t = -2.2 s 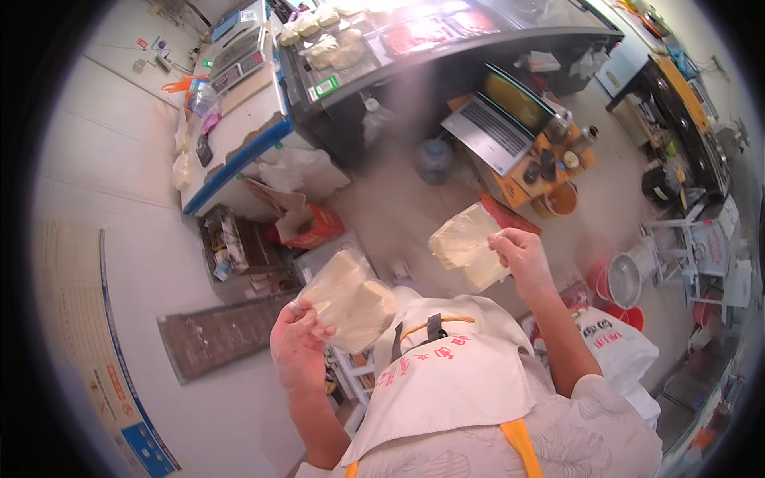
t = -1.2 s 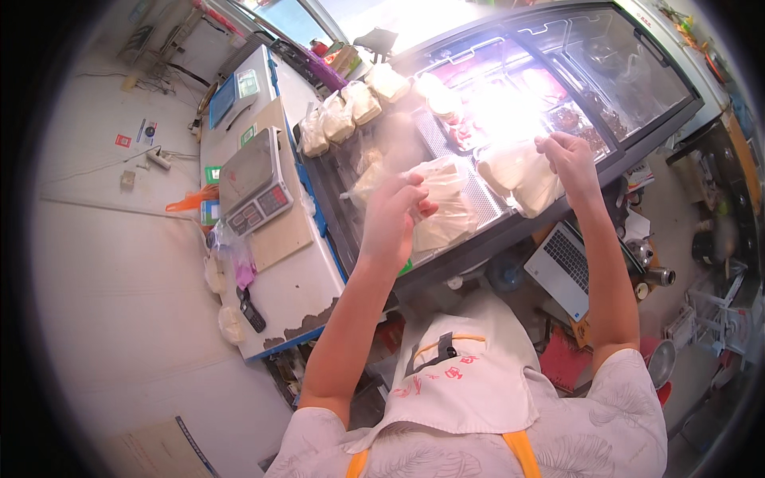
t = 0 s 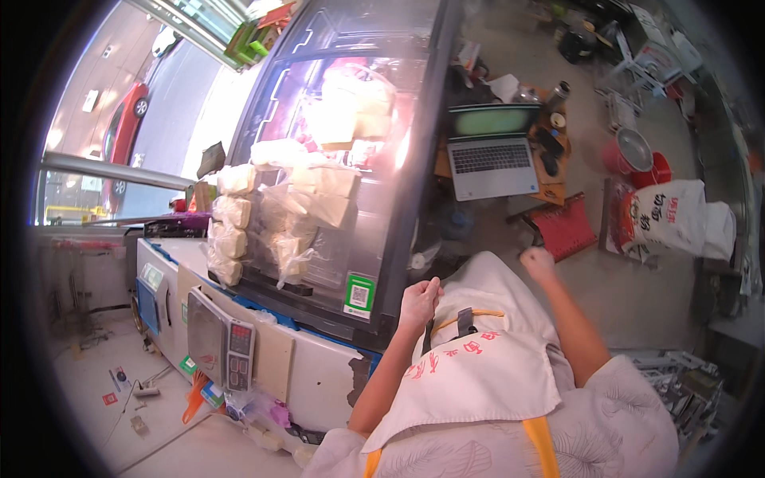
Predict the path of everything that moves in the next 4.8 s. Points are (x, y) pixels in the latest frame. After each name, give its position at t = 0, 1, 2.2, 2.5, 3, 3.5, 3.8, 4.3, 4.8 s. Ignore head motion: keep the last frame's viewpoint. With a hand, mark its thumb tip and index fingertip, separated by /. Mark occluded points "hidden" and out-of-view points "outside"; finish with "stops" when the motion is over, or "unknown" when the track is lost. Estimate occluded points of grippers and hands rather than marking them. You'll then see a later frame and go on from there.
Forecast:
left hand: (437, 277)/(441, 294) (577, 273)/(575, 277) (729, 267)/(727, 268) (744, 233)/(742, 234) (751, 203)/(749, 201) (751, 210)/(748, 207) (755, 203)/(754, 202) (760, 211)/(759, 212) (762, 207)/(761, 207)
right hand: (524, 255)/(527, 260) (637, 341)/(636, 340) (723, 301)/(721, 301) (742, 264)/(740, 265) (755, 221)/(753, 225) (756, 223)/(754, 225) (759, 227)/(758, 228) (762, 210)/(761, 211) (760, 252)/(761, 251)

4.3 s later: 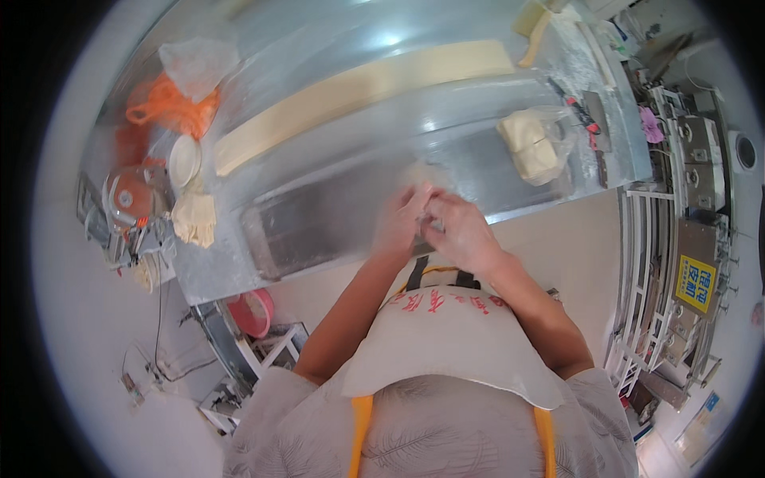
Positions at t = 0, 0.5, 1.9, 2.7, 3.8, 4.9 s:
clear bag with one small stack of wrappers: (421, 185) (427, 193) (654, 295) (656, 373) (623, 455) (616, 466)
clear bag with two stacks of wrappers: (532, 146) (532, 146) (630, 334) (625, 408) (606, 465) (589, 477)
left hand: (425, 189)/(430, 193) (401, 189)/(404, 192) (670, 295)/(667, 296) (667, 377)/(665, 376) (631, 457)/(631, 457) (622, 470)/(621, 469)
right hand: (434, 210)/(433, 205) (560, 131)/(554, 112) (643, 346)/(638, 346) (644, 410)/(641, 408) (606, 476)/(606, 474) outside

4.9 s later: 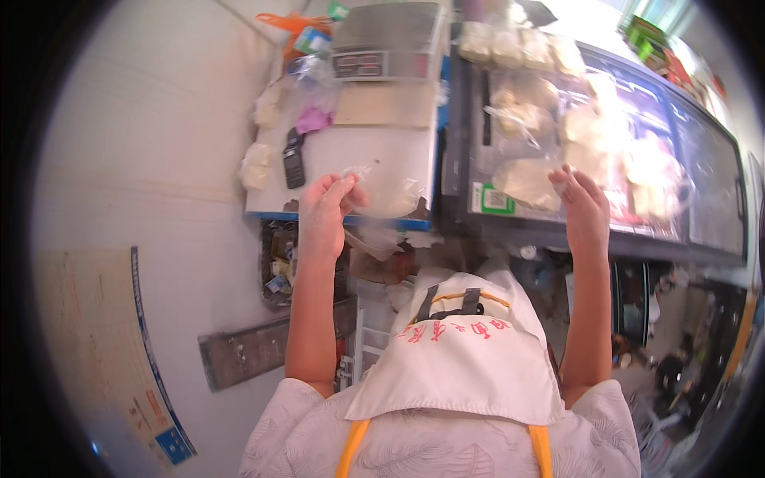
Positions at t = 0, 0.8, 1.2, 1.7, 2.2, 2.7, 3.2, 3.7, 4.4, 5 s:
clear bag with one small stack of wrappers: (387, 191) (336, 175) (340, 188) stops
clear bag with two stacks of wrappers: (528, 183) (429, 65) (362, 5) (354, 16) (381, 53) stops
light wooden board: (384, 105) (384, 105) (384, 105) (384, 105) (384, 105) (384, 116) (391, 133) (393, 150) (381, 149) (381, 149)
digital weighing scale: (385, 45) (385, 45) (385, 45) (385, 45) (385, 45) (383, 52) (393, 65) (393, 77) (380, 81) (380, 81)
crumpled pink and clear plastic bag: (313, 118) (313, 118) (313, 118) (315, 119) (301, 125) (286, 114) stops
left hand: (348, 180)/(354, 184) (305, 157)/(306, 164) (320, 115)/(319, 111) (330, 124)/(328, 112) (331, 123)/(330, 113) (337, 131)/(335, 130) (345, 149)/(342, 147) (343, 170)/(342, 167) (321, 122)/(319, 122) (336, 21)/(333, 26)
right hand: (569, 177)/(561, 168) (486, 30)/(473, 31) outside outside (454, 103)/(460, 98) (436, 130)/(446, 129) (441, 151)/(448, 149) (442, 163)/(451, 161) (439, 140)/(451, 132) (404, 12)/(420, 15)

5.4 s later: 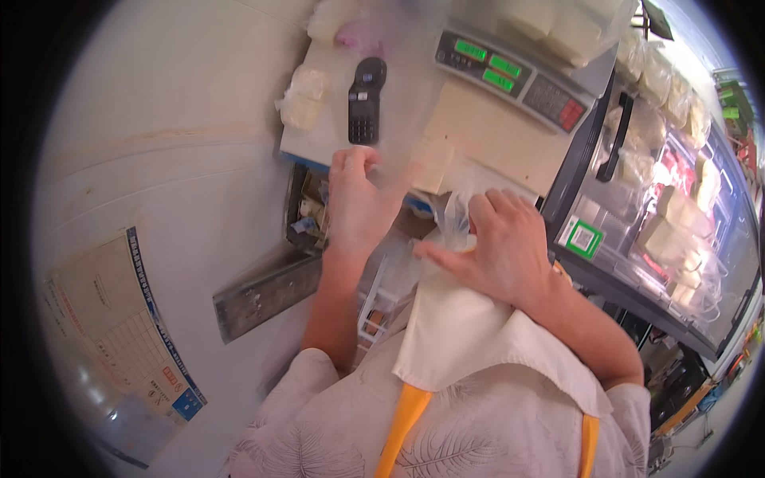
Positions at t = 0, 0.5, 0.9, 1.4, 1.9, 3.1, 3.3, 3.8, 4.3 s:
clear bag with one small stack of wrappers: (430, 167) (439, 170) (555, 222) (616, 236) (609, 233) stops
left hand: (403, 155)/(377, 152) (384, 164)/(384, 161) (553, 222)/(556, 216) (626, 237)/(622, 233) (595, 203)/(592, 192) outside outside outside outside
right hand: (433, 250)/(484, 226) (498, 209)/(492, 218) (646, 268)/(633, 269) (662, 272)/(657, 266) (670, 261)/(679, 248) (545, 3)/(541, 1) (544, 4)/outside (541, 0)/outside outside

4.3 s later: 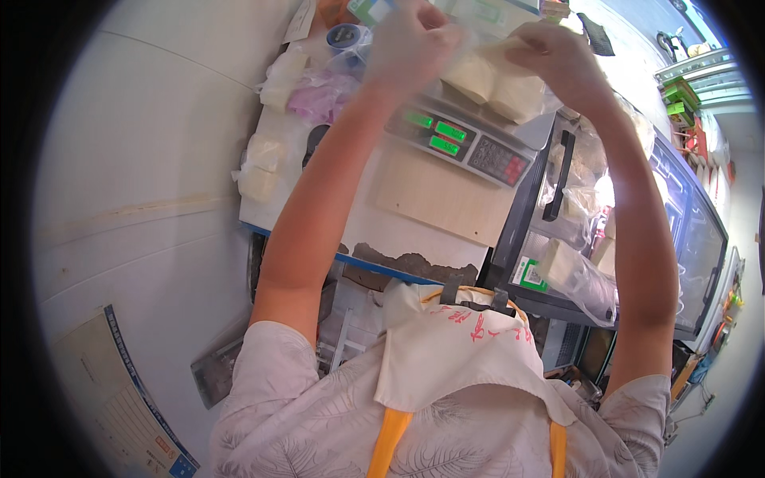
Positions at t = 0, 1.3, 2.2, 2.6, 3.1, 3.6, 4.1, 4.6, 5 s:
clear bag with one small stack of wrappers: (562, 265) (567, 268) (562, 261) (555, 254) (553, 251) (552, 256) (546, 250) (545, 251) (556, 259)
thin stack of dough wrappers: (502, 56) (610, 306) (553, 293) (558, 294) (563, 286) (548, 279) (544, 274) (541, 274) hidden
left hand: (448, 25)/(434, 21) (577, 273)/(563, 265) (591, 253)/(584, 247) (545, 300)/(556, 295) (527, 303)/(534, 302) (534, 304)/(533, 302) (541, 312)/(544, 307) (537, 313)/(538, 314) (548, 323)/(548, 316)
right hand: (512, 55)/(514, 43) (615, 316)/(619, 301) (561, 293)/(560, 289) (568, 294)/(567, 293) (570, 286)/(571, 283) (556, 274)/(559, 263) (550, 271)/(553, 258) (549, 266)/(550, 258) (574, 277)/(574, 269)

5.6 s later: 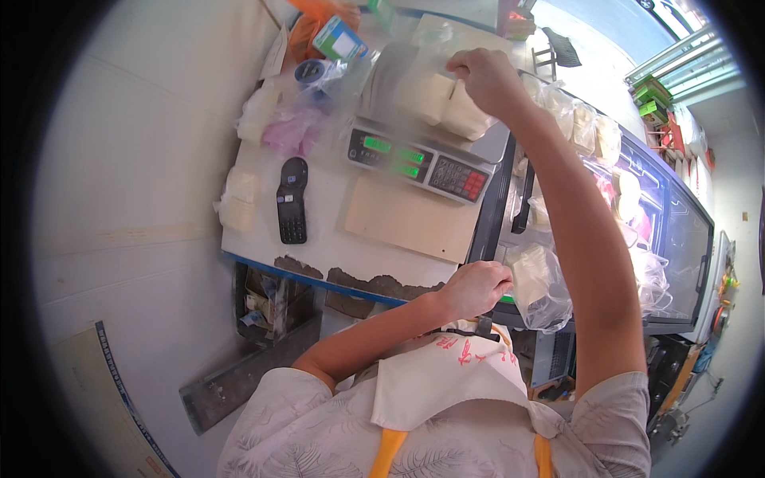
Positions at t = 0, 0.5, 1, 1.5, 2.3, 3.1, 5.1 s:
few square dough wrappers: hidden hidden hidden hidden hidden (464, 246) (529, 292)
left hand: (508, 287)/(505, 284) (495, 285)/(492, 286) (494, 288)/(489, 288) (489, 288)/(486, 287) (484, 284)/(482, 284) (451, 225)/(483, 234) (543, 277)/(541, 268)
right hand: (462, 73)/(451, 69) (476, 87)/(474, 85) (472, 86)/(472, 83) (467, 95)/(469, 89) (465, 91)/(467, 84) (472, 269)/(469, 261) (546, 284)/(548, 282)

